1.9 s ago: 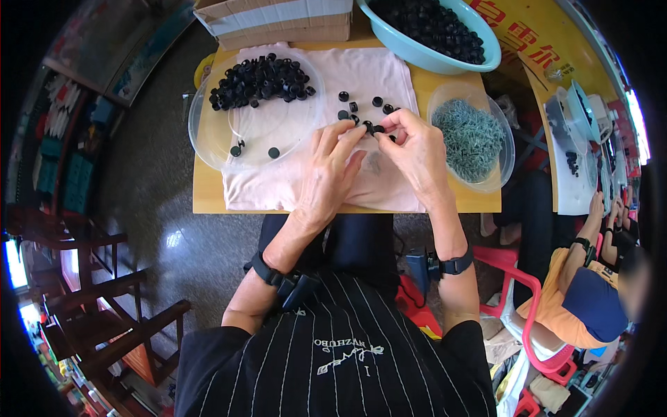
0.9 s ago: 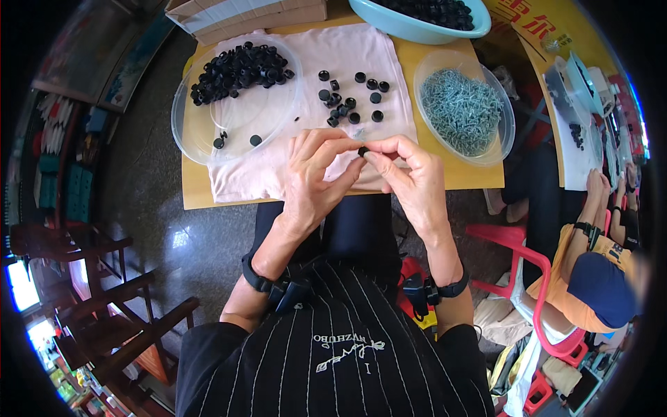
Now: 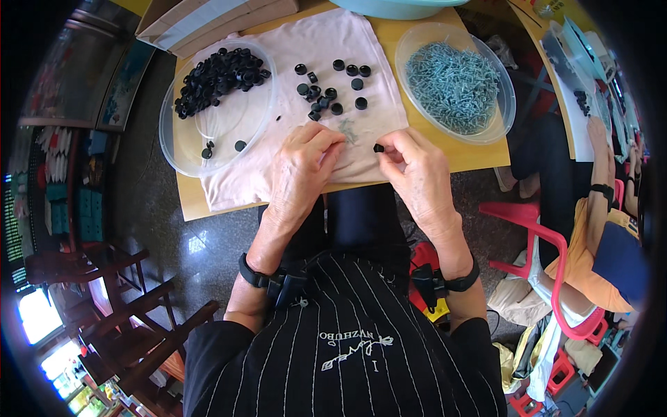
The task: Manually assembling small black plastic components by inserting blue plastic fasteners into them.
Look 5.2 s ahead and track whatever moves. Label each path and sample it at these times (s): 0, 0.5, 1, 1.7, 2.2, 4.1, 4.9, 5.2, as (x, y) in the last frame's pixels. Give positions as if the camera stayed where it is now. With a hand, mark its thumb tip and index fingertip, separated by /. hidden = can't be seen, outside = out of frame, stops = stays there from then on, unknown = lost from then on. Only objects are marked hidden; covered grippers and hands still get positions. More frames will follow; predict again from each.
small black plastic insert: (378, 148) (374, 147) (375, 151) (366, 158) (368, 153) (369, 148) (381, 145) (365, 155)
round black plastic cap: (315, 115) (315, 115) (315, 115) (315, 115) (315, 115) (347, 147) (349, 153) (339, 154)
small pale blue fastener: hidden (353, 140) (361, 151) (357, 158) hidden (360, 150) (368, 147) (356, 156)
left hand: (338, 146)/(339, 137) (346, 148)/(346, 137) (352, 159)/(348, 143) (351, 170)/(346, 157) (355, 166)/(357, 153) (350, 158)/(345, 137) (346, 168)/(343, 143) (333, 166)/(334, 140)
right hand: (383, 156)/(386, 148) (379, 155)/(377, 142) (386, 155)/(374, 146) (376, 162)/(366, 154) (378, 157)/(366, 148) (377, 155)/(373, 139) (394, 148)/(380, 138) (371, 166)/(369, 145)

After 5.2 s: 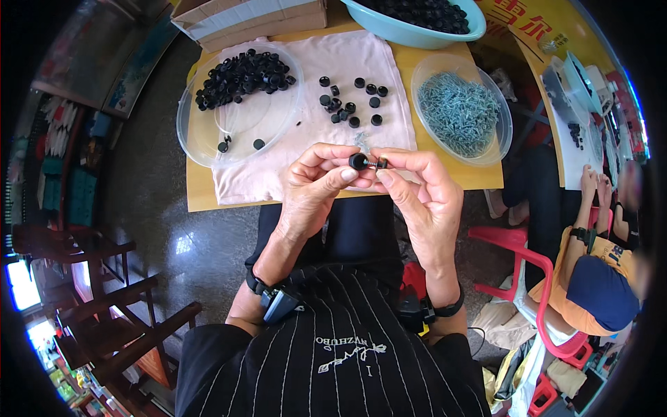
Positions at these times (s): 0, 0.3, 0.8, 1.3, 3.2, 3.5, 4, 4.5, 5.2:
small black plastic insert: (382, 164) (378, 164) (379, 166) (379, 170) (410, 69) (433, 12) hidden hidden hidden
round black plastic cap: (357, 162) (361, 163) (368, 168) (372, 173) (408, 66) (432, 11) hidden hidden hidden
small black plastic insert: hidden hidden hidden hidden hidden hidden (332, 122) (346, 143) (385, 161)
left hand: (349, 173)/(352, 150) (350, 174)/(353, 151) (355, 181)/(361, 161) (359, 182)/(365, 164) (341, 130)/(342, 115) (332, 121)/(336, 100) (334, 126)/(337, 113) (348, 150)/(337, 117) (347, 144)/(345, 130)
right hand: (387, 174)/(386, 156) (382, 174)/(383, 158) (384, 178)/(387, 157) (388, 183)/(387, 160) (410, 79)/(416, 67) (432, 16)/(442, 15) (400, 90)/(401, 70) (363, 158)/(363, 143) (388, 170)/(390, 159)

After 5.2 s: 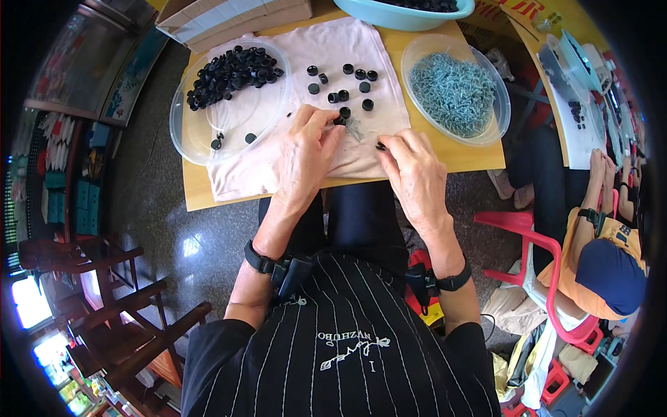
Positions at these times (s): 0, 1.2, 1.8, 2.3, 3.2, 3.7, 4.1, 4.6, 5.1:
small black plastic insert: (380, 146) (373, 151) (378, 148) (369, 159) (379, 143) (378, 143) (384, 138) (383, 137) (378, 135)
round black plastic cap: (332, 98) (332, 98) (332, 98) (332, 98) (332, 98) (336, 97) (368, 134) (365, 141) (361, 139)
small pale blue fastener: hidden hidden (368, 152) (363, 159) hidden hidden (378, 138) (375, 140) (371, 137)
left hand: (340, 131)/(337, 118) (350, 139)/(348, 132) (362, 155)/(360, 150) (354, 172)/(352, 165) (319, 120)/(327, 105) (335, 108)/(330, 93) (363, 147)/(366, 123) (360, 154)/(357, 129) (360, 154)/(356, 132)
right hand: (385, 155)/(385, 143) (380, 158)/(380, 149) (390, 153)/(378, 144) (375, 165)/(369, 155) (382, 151)/(380, 140) (381, 150)/(379, 140) (392, 146)/(391, 128) (390, 146)/(382, 133) (389, 142)/(382, 130)

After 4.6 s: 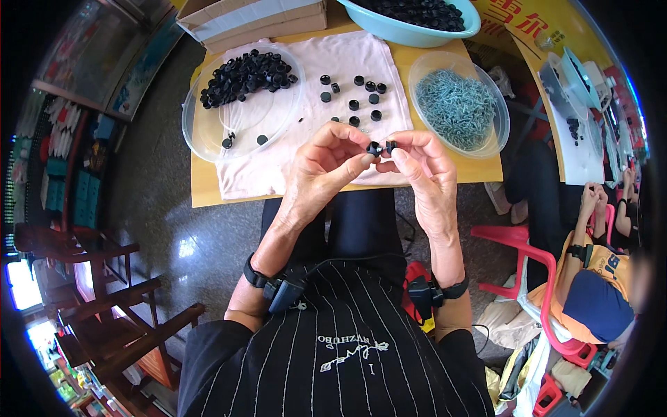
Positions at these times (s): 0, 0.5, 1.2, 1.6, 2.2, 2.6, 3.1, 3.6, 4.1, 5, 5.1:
left hand: (368, 161)/(367, 138) (368, 161)/(366, 140) (357, 153)/(365, 134) (360, 156)/(365, 136) (367, 162)/(371, 139) (366, 161)/(372, 140) (368, 162)/(375, 141) (372, 164)/(373, 147) stops
right hand: (397, 155)/(390, 142) (396, 151)/(389, 139) (404, 149)/(400, 132) (390, 156)/(392, 141) (394, 161)/(395, 139) (398, 160)/(394, 142) (395, 153)/(397, 141) (389, 169)/(392, 142) (395, 158)/(397, 144) (392, 168)/(394, 150) (389, 172)/(392, 151)

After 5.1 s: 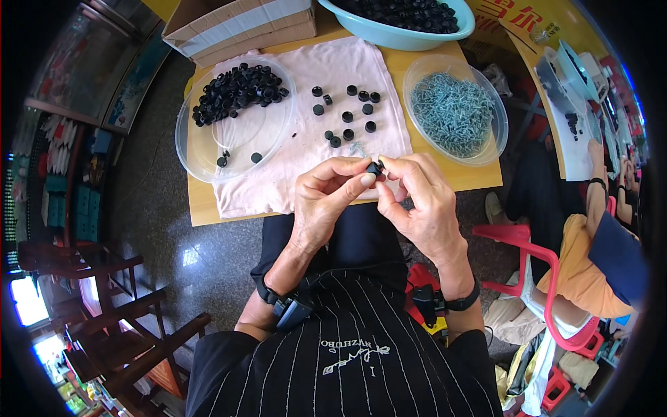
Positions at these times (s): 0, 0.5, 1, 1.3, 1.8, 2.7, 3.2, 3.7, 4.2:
small black plastic insert: (379, 166) (375, 171) (427, 39) (429, 12) hidden hidden hidden hidden hidden
round black plastic cap: (373, 169) (374, 172) (427, 39) (429, 12) hidden hidden hidden hidden hidden
small black plastic insert: hidden (336, 142) (336, 142) (338, 142) (333, 140) (334, 141) (336, 139) (360, 168) (382, 169)
left hand: (366, 182)/(370, 162) (368, 184)/(368, 168) (325, 153)/(327, 135) (337, 154)/(338, 136) (331, 153)/(329, 140) (330, 149)/(325, 143) (330, 150)/(322, 135) (358, 177)/(355, 156) (349, 159)/(346, 153)
right hand: (385, 186)/(388, 166) (383, 180)/(384, 167) (426, 49)/(433, 36) (430, 14)/(440, 8) (391, 101)/(392, 82) (347, 148)/(340, 139) (346, 147)/(344, 137) (366, 170)/(364, 165) (385, 177)/(391, 171)

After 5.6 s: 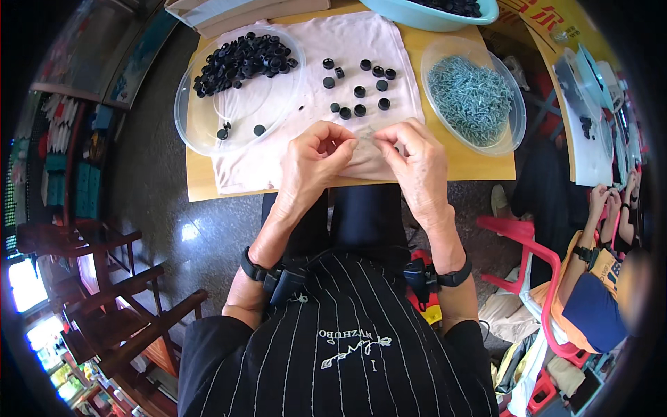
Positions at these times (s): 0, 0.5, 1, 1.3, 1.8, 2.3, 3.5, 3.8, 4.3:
small black plastic insert: hidden (393, 151) (401, 148) (401, 150) (387, 157) (394, 152) (406, 142) (402, 142) (385, 145)
round black plastic cap: (345, 113) (345, 113) (345, 113) (345, 113) (345, 113) (345, 113) (380, 148) (376, 147) (364, 143)
small pale blue fastener: hidden hidden (381, 150) (391, 153) hidden hidden (393, 141) (390, 142) (376, 144)
left hand: (352, 144)/(349, 142) (352, 145)/(349, 143) (372, 153)/(368, 151) (381, 160)/(376, 156) (375, 165)/(371, 162) (360, 146)/(360, 133) (371, 162)/(375, 136) (368, 162)/(371, 138) (345, 145)/(361, 129)
right hand: (382, 142)/(385, 138) (405, 158)/(403, 144) (408, 153)/(401, 142) (414, 153)/(401, 144) (398, 161)/(390, 151) (399, 163)/(395, 148) (416, 151)/(407, 134) (412, 151)/(401, 134) (389, 159)/(391, 139)

